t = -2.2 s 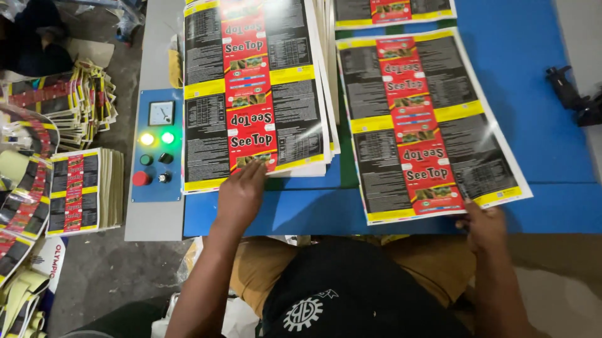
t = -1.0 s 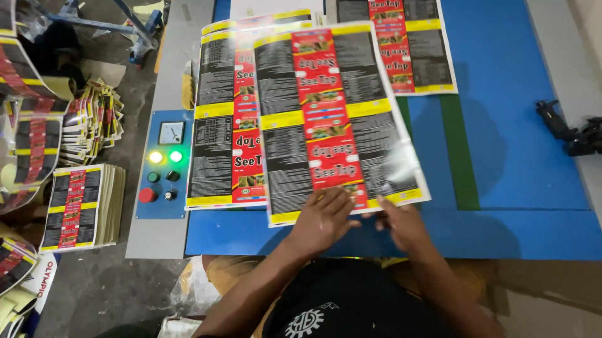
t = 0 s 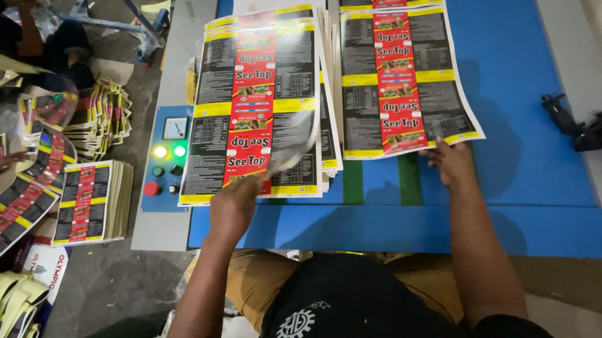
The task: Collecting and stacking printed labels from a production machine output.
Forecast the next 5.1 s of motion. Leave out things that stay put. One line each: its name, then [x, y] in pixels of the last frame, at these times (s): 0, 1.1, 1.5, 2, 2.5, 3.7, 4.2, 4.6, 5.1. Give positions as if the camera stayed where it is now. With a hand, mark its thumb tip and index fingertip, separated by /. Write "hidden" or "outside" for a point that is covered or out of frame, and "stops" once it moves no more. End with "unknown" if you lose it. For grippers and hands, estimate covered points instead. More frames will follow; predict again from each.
printed SeeTop label sheet: [401, 81] [391, 22] [391, 22] hidden hidden hidden hidden hidden hidden
printed SeeTop label sheet: [252, 108] [417, 131] [401, 94] [394, 49] [394, 49] hidden hidden hidden hidden
printed SeeTop label sheet: hidden [255, 102] [254, 107] [289, 128] [387, 136] [397, 46] [397, 46] [397, 46] hidden
printed SeeTop label sheet: hidden hidden hidden [248, 34] [248, 34] [260, 100] [323, 124] [432, 133] [417, 91]
printed SeeTop label sheet: hidden hidden hidden hidden hidden hidden [232, 106] [232, 106] [266, 108]
left hand: [253, 189]/[259, 182] [272, 191]/[275, 181] [273, 192]/[274, 184] [343, 213]/[349, 199] [291, 202]/[278, 173] [256, 175]/[255, 172] [351, 221]/[349, 204] [285, 195]/[278, 171] [271, 195]/[274, 187]
right hand: [436, 140]/[435, 137] [471, 214]/[465, 212] [447, 159]/[444, 155] [371, 214]/[364, 202] [463, 211]/[457, 211] [434, 173]/[443, 161] [378, 199]/[373, 195] [461, 213]/[458, 212] [434, 164]/[432, 158]

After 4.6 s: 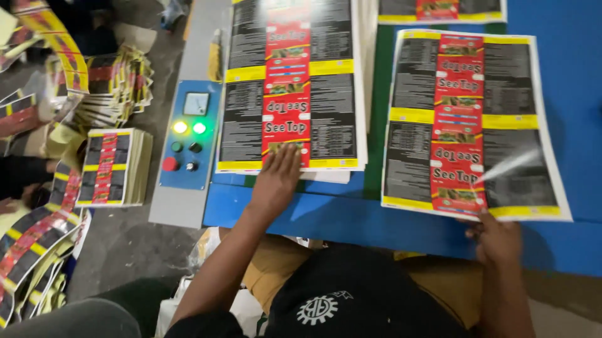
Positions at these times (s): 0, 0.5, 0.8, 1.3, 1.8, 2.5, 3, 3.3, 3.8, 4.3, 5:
printed SeeTop label sheet: [463, 121] [451, 74] [439, 44] outside outside hidden hidden hidden hidden hidden hidden
printed SeeTop label sheet: [288, 73] [288, 82] [288, 80] [296, 72] [437, 84] [441, 30] outside outside outside hidden hidden
printed SeeTop label sheet: hidden hidden hidden hidden [288, 72] [288, 79] [366, 84] [440, 96] [442, 69] outside outside
printed SeeTop label sheet: hidden hidden hidden hidden hidden hidden [285, 56] [285, 56] [297, 64] [317, 63] [458, 111]
left hand: [301, 176]/[296, 150] [287, 174]/[290, 166] [285, 175]/[290, 167] [291, 168]/[297, 152] [330, 173]/[319, 150] [283, 172]/[287, 162] [382, 199]/[385, 180] [318, 177]/[307, 149] [284, 168]/[289, 158] [312, 176]/[317, 167] [298, 173]/[291, 151]
right hand: [481, 208]/[479, 207] [459, 155]/[457, 149] [451, 113]/[448, 109] [409, 122]/[407, 113] [467, 179]/[466, 174] [467, 92]/[466, 89] [399, 178]/[394, 177] [480, 187]/[482, 180] [472, 140]/[473, 140] [409, 166]/[410, 151] [487, 207]/[483, 202]

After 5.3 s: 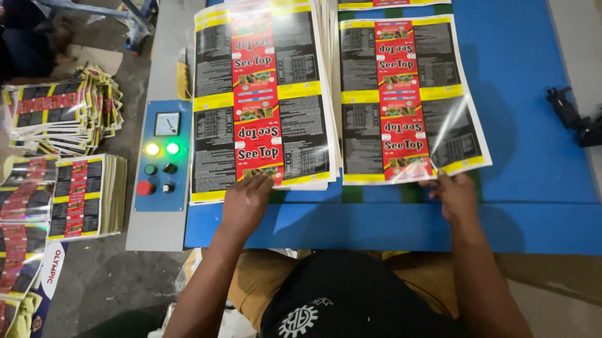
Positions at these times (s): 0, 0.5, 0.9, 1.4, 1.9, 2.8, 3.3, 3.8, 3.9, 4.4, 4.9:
printed SeeTop label sheet: [403, 96] [407, 30] [407, 30] [407, 30] hidden hidden hidden hidden hidden hidden hidden
printed SeeTop label sheet: [257, 98] [260, 97] [334, 108] [416, 123] [403, 66] [396, 17] [396, 17] hidden hidden hidden hidden
printed SeeTop label sheet: hidden hidden [251, 97] [251, 97] [268, 101] [398, 130] [409, 110] [424, 39] stops
printed SeeTop label sheet: hidden hidden hidden hidden hidden [262, 96] [258, 106] [264, 101] [282, 107] [406, 124] [408, 108]
printed SeeTop label sheet: hidden hidden hidden hidden hidden hidden hidden hidden [210, 122] [210, 122] [262, 104]
left hand: [266, 183]/[269, 179] [264, 185]/[267, 171] [358, 213]/[355, 189] [272, 190]/[273, 172] [272, 187]/[273, 178] [300, 201]/[279, 170] [268, 195]/[271, 185] [268, 194]/[271, 180] [305, 204]/[309, 192] [298, 195]/[285, 169] [278, 196]/[277, 184]
right hand: [440, 170]/[435, 169] [419, 144]/[425, 136] [387, 191]/[379, 188] [461, 206]/[455, 201] [437, 129]/[433, 127] [464, 211]/[462, 206] [450, 178]/[446, 174] [418, 166]/[420, 156] [383, 193]/[380, 179] [451, 208]/[452, 201] [441, 181]/[443, 178]

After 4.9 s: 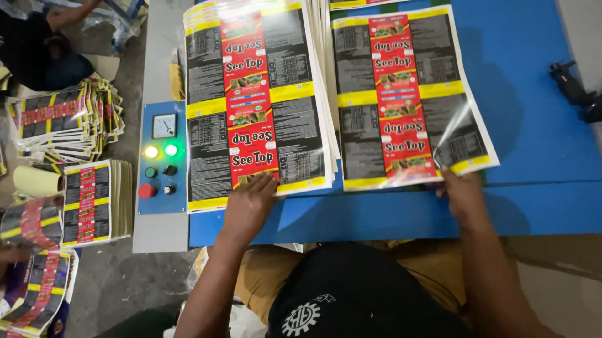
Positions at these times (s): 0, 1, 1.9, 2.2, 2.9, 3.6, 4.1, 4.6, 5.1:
printed SeeTop label sheet: [403, 96] [405, 15] [405, 15] hidden hidden hidden hidden hidden hidden
printed SeeTop label sheet: [250, 101] [349, 106] [407, 103] [417, 104] outside outside hidden hidden hidden
printed SeeTop label sheet: hidden [239, 99] [248, 100] [250, 102] [245, 100] [400, 71] [393, 27] outside outside
printed SeeTop label sheet: hidden hidden hidden hidden hidden [248, 95] [250, 105] [258, 91] [395, 81]
left hand: [274, 193]/[273, 181] [309, 188]/[306, 172] [264, 193]/[265, 182] [266, 196]/[267, 185] [261, 200]/[261, 188] [304, 192]/[284, 168] [264, 201]/[268, 192] [279, 191]/[286, 175] [303, 199]/[289, 172]
right hand: [441, 168]/[443, 165] [424, 184]/[418, 184] [469, 176]/[463, 173] [468, 183]/[465, 181] [423, 39]/[426, 38] [448, 158]/[444, 152] [434, 88]/[430, 86] [380, 144]/[375, 126] [446, 169]/[439, 167]

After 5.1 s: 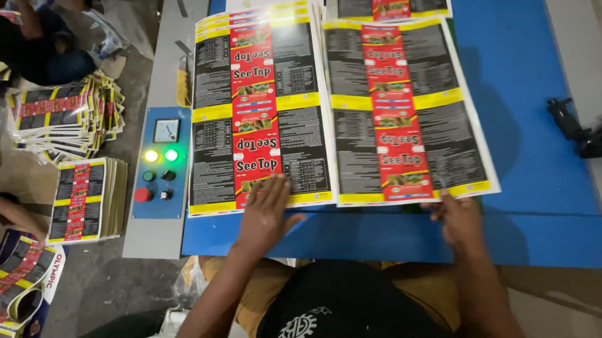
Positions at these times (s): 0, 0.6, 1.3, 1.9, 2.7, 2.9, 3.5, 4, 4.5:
printed SeeTop label sheet: [397, 103] [398, 49] [421, 10] hidden hidden hidden hidden hidden hidden
printed SeeTop label sheet: [256, 109] [254, 117] [343, 97] [408, 101] outside outside hidden hidden hidden
printed SeeTop label sheet: hidden hidden [236, 110] [255, 112] [300, 92] [360, 100] [406, 99] [407, 16] [407, 16]
printed SeeTop label sheet: hidden hidden hidden hidden [215, 128] [215, 128] [258, 112] [263, 114] [376, 120]
left hand: [301, 212]/[289, 185] [271, 218]/[272, 206] [365, 213]/[363, 194] [265, 202]/[270, 194] [333, 208]/[337, 192] [361, 215]/[358, 199] [274, 205]/[276, 197] [275, 208]/[279, 193] [322, 211]/[324, 198]
right hand: [442, 191]/[436, 189] [429, 106]/[426, 103] [398, 190]/[394, 187] [445, 175]/[442, 168] [369, 207]/[363, 193] [410, 190]/[409, 184] [439, 173]/[440, 168] [425, 135]/[431, 125] [438, 208]/[434, 209]

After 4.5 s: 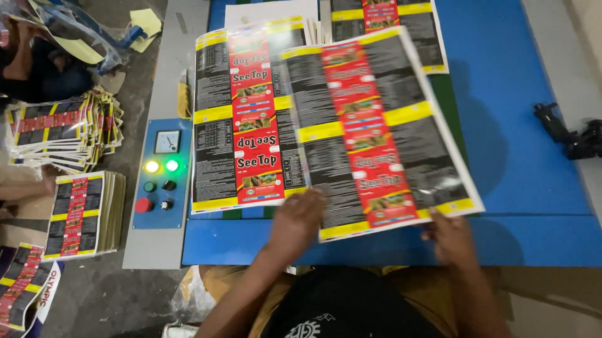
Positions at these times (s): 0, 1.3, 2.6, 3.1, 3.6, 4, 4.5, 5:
printed SeeTop label sheet: [369, 126] [390, 49] hidden hidden hidden hidden hidden hidden
printed SeeTop label sheet: [248, 111] [262, 114] [393, 63] [387, 26] [387, 26] [387, 26] hidden hidden
printed SeeTop label sheet: hidden [318, 173] [256, 117] [308, 113] [404, 128] [396, 93] [389, 45] [389, 45]
printed SeeTop label sheet: hidden hidden hidden [221, 127] [221, 127] [253, 120] [273, 115] [401, 129]
left hand: [320, 214]/[322, 202] [263, 189]/[267, 187] [253, 210]/[260, 196] [341, 214]/[344, 198] [275, 210]/[276, 192] [273, 215]/[274, 203] [305, 213]/[312, 196] [295, 211]/[287, 188]
right hand: [433, 209]/[429, 211] [391, 194]/[388, 180] [419, 114]/[417, 111] [376, 201]/[367, 197] [458, 210]/[452, 208] [438, 155]/[435, 152] [377, 195]/[370, 180] [453, 212]/[451, 212]

